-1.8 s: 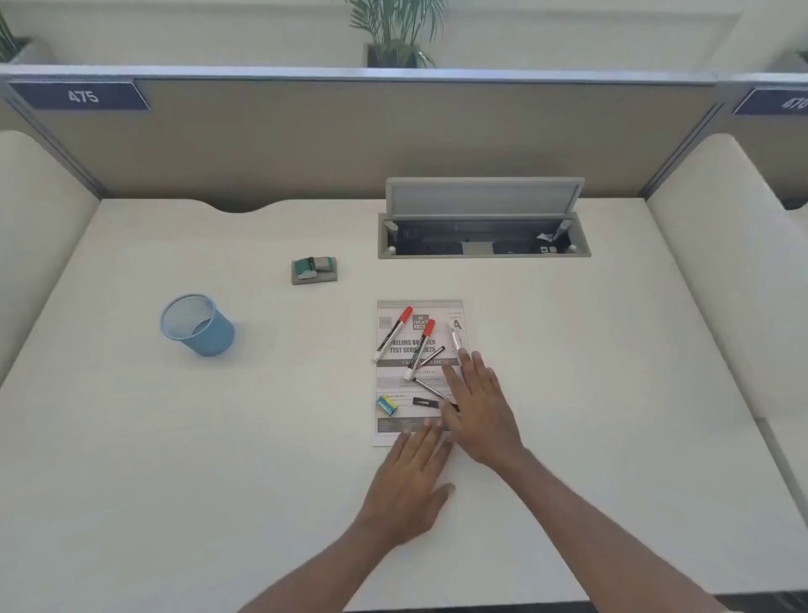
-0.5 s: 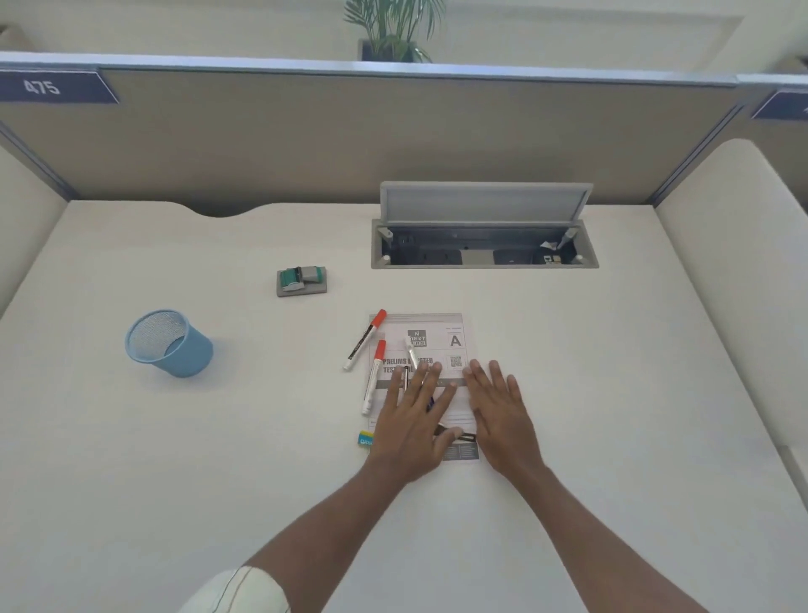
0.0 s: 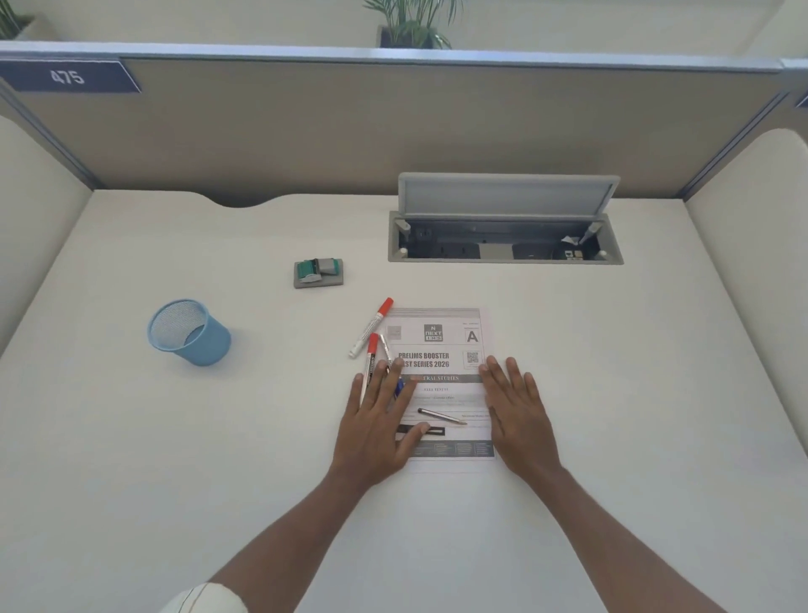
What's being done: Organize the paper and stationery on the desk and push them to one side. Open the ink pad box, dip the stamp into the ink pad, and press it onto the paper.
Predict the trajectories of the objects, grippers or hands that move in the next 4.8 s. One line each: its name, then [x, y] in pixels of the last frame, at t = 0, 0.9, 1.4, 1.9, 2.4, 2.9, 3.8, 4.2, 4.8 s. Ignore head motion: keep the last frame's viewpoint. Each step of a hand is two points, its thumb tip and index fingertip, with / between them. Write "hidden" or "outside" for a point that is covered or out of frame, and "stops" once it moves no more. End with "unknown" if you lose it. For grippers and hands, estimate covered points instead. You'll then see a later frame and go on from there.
red-capped marker with white barrel: [371, 326] [323, 303] [315, 325] [307, 356] [260, 349] stops
red-capped marker with black label: [370, 360] [296, 397] [316, 392] [319, 384] [314, 396] [296, 388] [263, 368] stops
blue-capped marker: [390, 363] [338, 371] [338, 371] [338, 371] [338, 371] [332, 369] [320, 368] stops
short silver and black pen: [389, 376] [335, 383] [335, 383] [335, 383] [335, 383] [316, 376] [310, 373] stops
short black pencil: [442, 416] [442, 416] [442, 416] [442, 416] [389, 407] [342, 397] [334, 399] stops
black slotted ruler: [422, 430] [359, 429] [359, 429] [359, 429] [350, 428] [313, 423] [324, 425] stops
teal and yellow eraser: [356, 434] [313, 437] [313, 437] [313, 437] [313, 437] [289, 440] stops
left hand: [422, 420]/[410, 376] [326, 323]/[311, 300] [307, 356]/[304, 325] [324, 400]/[303, 367] [422, 447]/[412, 398] [381, 430]/[363, 386] [356, 367]/[336, 333] [308, 302]/[289, 267] [302, 287]/[292, 239]
right hand: [497, 400]/[489, 366] [498, 402]/[488, 367] [497, 403]/[488, 366] [498, 403]/[489, 367] [497, 405]/[489, 368] [498, 403]/[489, 367] [474, 387]/[486, 351] [360, 305]/[364, 276] [340, 275]/[327, 273]

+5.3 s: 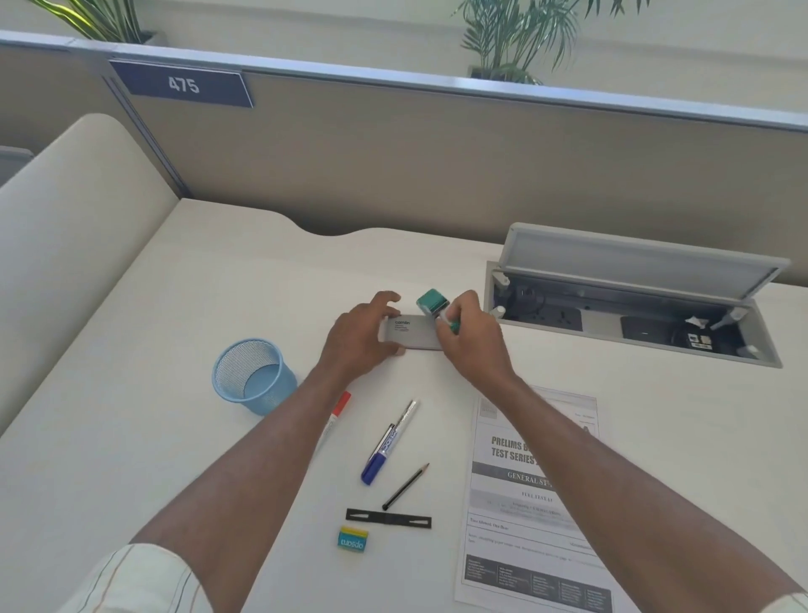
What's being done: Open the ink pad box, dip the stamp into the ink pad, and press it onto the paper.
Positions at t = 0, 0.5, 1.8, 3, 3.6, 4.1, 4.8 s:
teal and grey stamp: [439, 308] [444, 304] [451, 284] [460, 293] [418, 321] [416, 322] [466, 361]
left hand: [400, 351]/[396, 301] [396, 352]/[390, 292] [398, 350]/[375, 282] [402, 350]/[374, 288] [397, 354]/[375, 300] [397, 353]/[372, 297] [401, 364]/[392, 316]
right hand: [446, 321]/[454, 318] [444, 332]/[441, 315] [436, 306]/[445, 293] [466, 306]/[460, 283] [421, 316]/[416, 300] [414, 323]/[417, 297] [462, 370]/[474, 330]

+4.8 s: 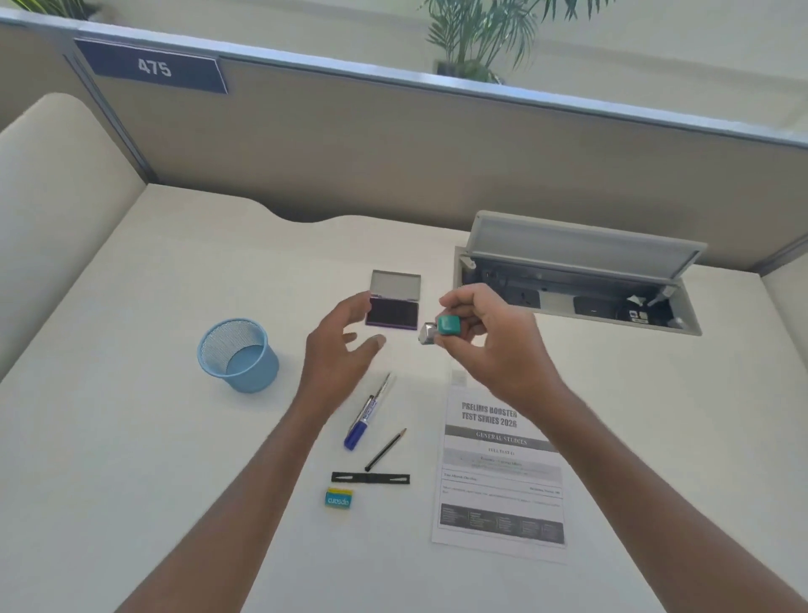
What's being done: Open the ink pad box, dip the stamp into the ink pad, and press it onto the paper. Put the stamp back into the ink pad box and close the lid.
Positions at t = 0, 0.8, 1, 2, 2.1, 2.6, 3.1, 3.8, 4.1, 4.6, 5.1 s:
teal and grey stamp: [441, 329] [608, 498] [600, 517] [568, 552] [568, 553] [633, 513] [591, 537] [492, 478] [449, 394] [404, 320] [394, 314]
left hand: [381, 338]/[371, 294] [480, 537]/[483, 494] [486, 581]/[491, 531] [509, 605]/[501, 541] [507, 607]/[501, 542] [508, 605]/[501, 542] [483, 598]/[483, 563] [456, 603]/outside [387, 437]/[397, 441] [361, 265]/[362, 264] [366, 269]/[371, 272]
right hand: [437, 338]/[447, 302] [603, 509]/[606, 469] [599, 526]/[594, 496] [578, 560]/[562, 543] [581, 563]/[563, 544] [634, 519]/[633, 496] [588, 547]/[588, 521] [498, 500]/[488, 470] [462, 424]/[448, 398] [417, 350]/[406, 335] [412, 357]/[395, 338]

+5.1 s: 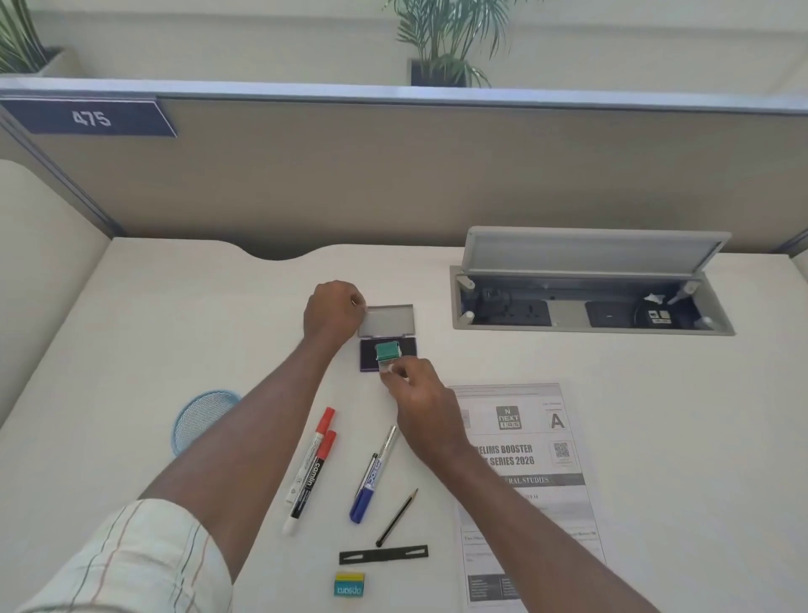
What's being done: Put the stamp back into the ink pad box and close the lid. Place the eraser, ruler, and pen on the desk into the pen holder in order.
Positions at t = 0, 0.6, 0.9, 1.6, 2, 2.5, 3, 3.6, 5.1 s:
black slotted ruler: [384, 554] [384, 554] [384, 554] [384, 554] [384, 554] [384, 554] [384, 554] [384, 554] [197, 418]
teal and yellow eraser: [350, 584] [350, 584] [350, 584] [350, 584] [350, 584] [350, 584] [350, 584] [350, 584] [184, 420]
teal and grey stamp: [389, 358] [394, 363] [394, 370] [393, 367] [432, 362] [405, 346] stops
grey ink pad box: [388, 339] [395, 345] [395, 351] [397, 352] stops
left hand: [353, 307]/[360, 308] [364, 325]/[372, 313] [361, 351]/[374, 336] [364, 346]/[370, 336] [364, 362]/[371, 354] [365, 369]/[373, 362] [366, 370]/[375, 365] [344, 500]/[349, 486] [192, 432]/[178, 416]
right hand: [414, 403]/[393, 384] [404, 400]/[394, 376] [408, 406]/[407, 378] [395, 379]/[406, 386] [443, 383]/[448, 383] [423, 356]/[426, 353] [458, 370]/[460, 346] [434, 529]/[428, 508] [211, 392]/[213, 394]

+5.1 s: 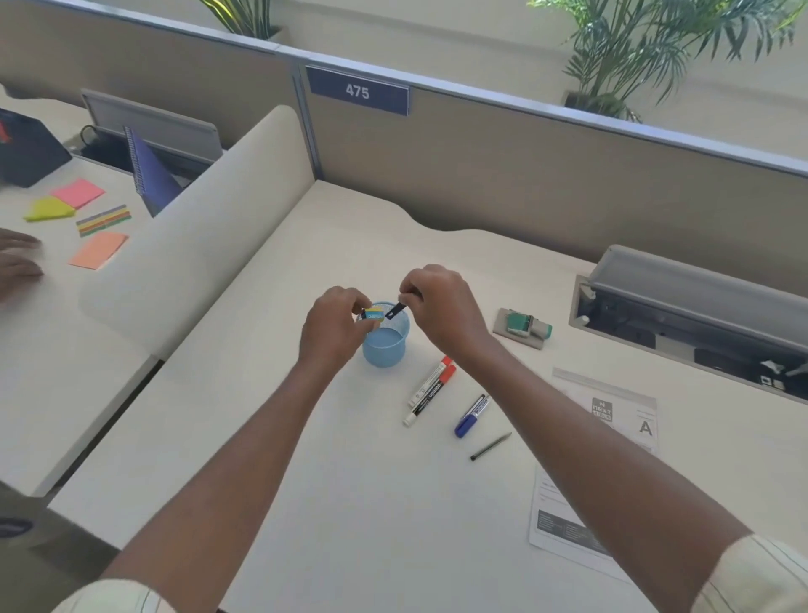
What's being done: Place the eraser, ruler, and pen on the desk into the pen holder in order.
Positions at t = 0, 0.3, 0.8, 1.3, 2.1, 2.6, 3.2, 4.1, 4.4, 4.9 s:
red-capped marker with white barrel: [429, 382] [429, 382] [429, 382] [429, 382] [429, 382] [429, 382] [429, 382] [429, 382] [455, 390] [427, 292]
red-capped marker with black label: [429, 394] [429, 394] [429, 394] [429, 394] [442, 387] [397, 364] [369, 307] [374, 311] stops
blue-capped marker: [475, 412] [475, 412] [475, 412] [467, 423] [477, 353] [406, 294] [401, 313] [386, 313] stops
teal and yellow eraser: [372, 312] [377, 324] [377, 331] [376, 338] stops
left hand: [373, 323]/[367, 309] [373, 331]/[372, 316] [372, 329]/[377, 319] [419, 356]/[414, 350] [444, 385]/[438, 379] [393, 351]/[389, 329] [365, 286]/[361, 284] [363, 298]/[348, 292] [439, 381]/[436, 379] [464, 417]/[453, 402]
right hand: [409, 295]/[408, 297] [407, 310]/[398, 312] [418, 305]/[420, 296] [476, 426]/[456, 410] [476, 361]/[470, 347] [417, 287]/[421, 273] [402, 316]/[407, 303] [491, 378]/[472, 359] [482, 376]/[471, 378] [453, 283]/[464, 269]

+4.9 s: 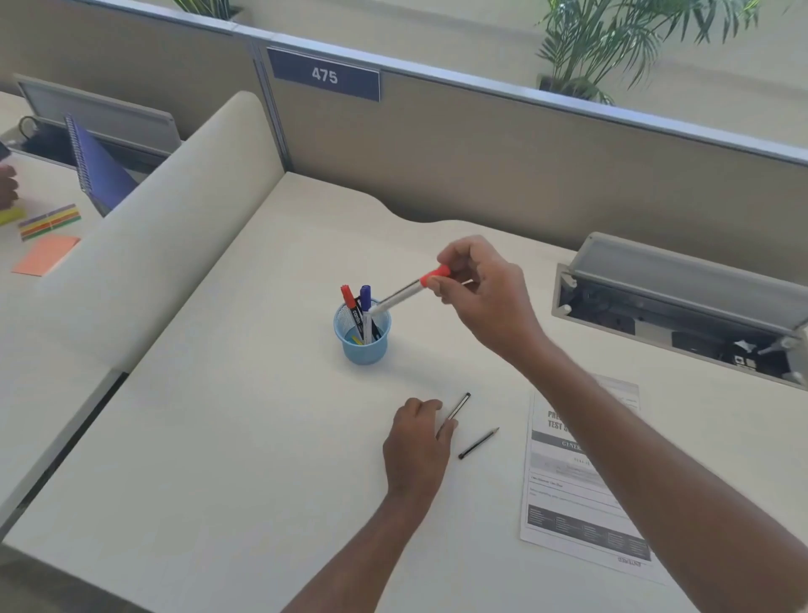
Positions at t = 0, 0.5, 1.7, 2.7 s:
red-capped marker with white barrel: [408, 292] [377, 314] stops
short silver and black pen: [456, 409] [456, 409] [351, 312] hidden
short black pencil: [478, 442] [478, 442] [472, 436] [368, 320]
left hand: [450, 416]/[439, 401] [445, 413]/[442, 415] [333, 311]/[334, 307] [345, 320]/[342, 322]
right hand: [434, 281]/[445, 265] [387, 297]/[388, 282] [490, 424]/[486, 426] [386, 302]/[377, 306]

